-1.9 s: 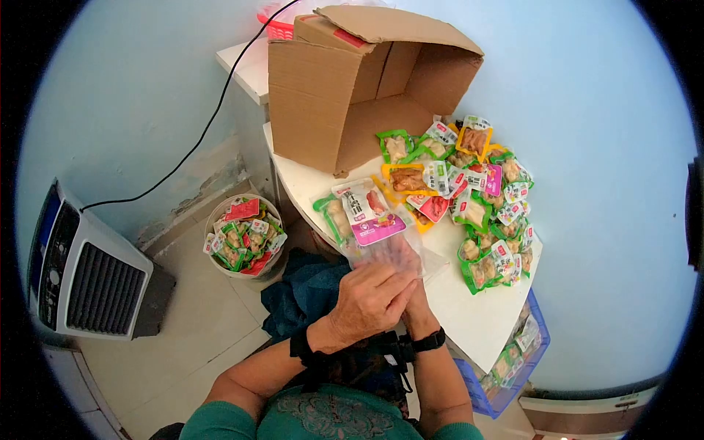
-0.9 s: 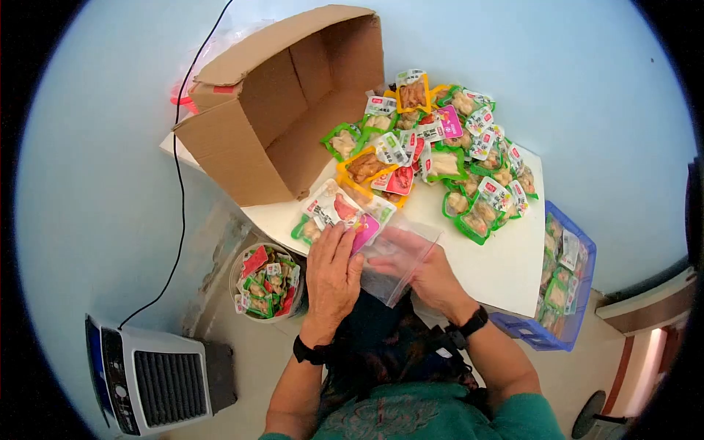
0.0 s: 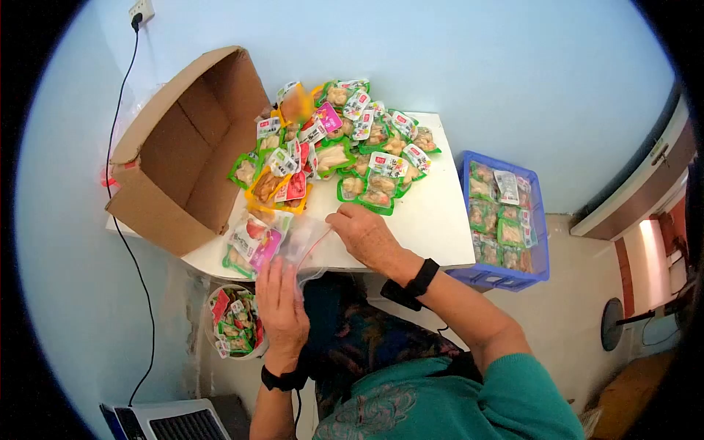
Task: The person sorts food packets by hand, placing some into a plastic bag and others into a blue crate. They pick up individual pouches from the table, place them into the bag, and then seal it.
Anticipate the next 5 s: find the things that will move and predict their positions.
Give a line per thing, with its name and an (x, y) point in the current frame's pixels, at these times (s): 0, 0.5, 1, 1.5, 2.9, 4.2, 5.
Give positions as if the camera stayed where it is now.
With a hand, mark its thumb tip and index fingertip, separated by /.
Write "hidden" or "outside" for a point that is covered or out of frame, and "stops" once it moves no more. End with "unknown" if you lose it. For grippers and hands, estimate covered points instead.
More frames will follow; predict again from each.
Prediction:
clear zip bag of food packets: (272, 245) (297, 322) (348, 389) (366, 398) (404, 419) (400, 430) (408, 431)
left hand: (293, 288)/(290, 266) (208, 315)/(236, 292) (289, 381)/(298, 361) (355, 404)/(339, 404) (383, 414)/(382, 414) (392, 423)/(384, 419) (396, 424)/(393, 421)
right hand: (341, 229)/(331, 221) (352, 252)/(359, 249) (400, 349)/(404, 350) (402, 362)/(405, 361) (431, 390)/(428, 379) (408, 415)/(407, 413) (412, 417)/(412, 416)

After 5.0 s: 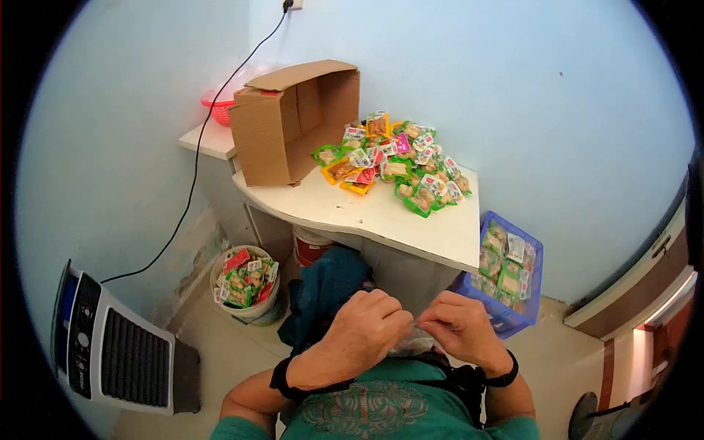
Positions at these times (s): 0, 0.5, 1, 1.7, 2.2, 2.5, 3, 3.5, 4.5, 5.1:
clear zip bag of food packets: (414, 343) (416, 340) (415, 340) (407, 339) (393, 343) (390, 344) (383, 336) (476, 292) (491, 278) (492, 275)
left hand: (404, 335)/(406, 322) (404, 331)/(406, 323) (405, 329)/(405, 323) (403, 321)/(398, 326) (396, 330)/(398, 326) (396, 327)/(399, 324) (387, 319)/(389, 320) (395, 281)/(394, 288) (387, 278)/(386, 275) (384, 277)/(385, 275)
right hand: (422, 325)/(423, 322) (443, 331)/(452, 327) (418, 352)/(406, 320) (431, 366)/(418, 337) (419, 365)/(414, 315) (411, 362)/(407, 319) (402, 354)/(395, 321) (501, 299)/(500, 280) (503, 276)/(504, 276) (499, 277)/(500, 269)

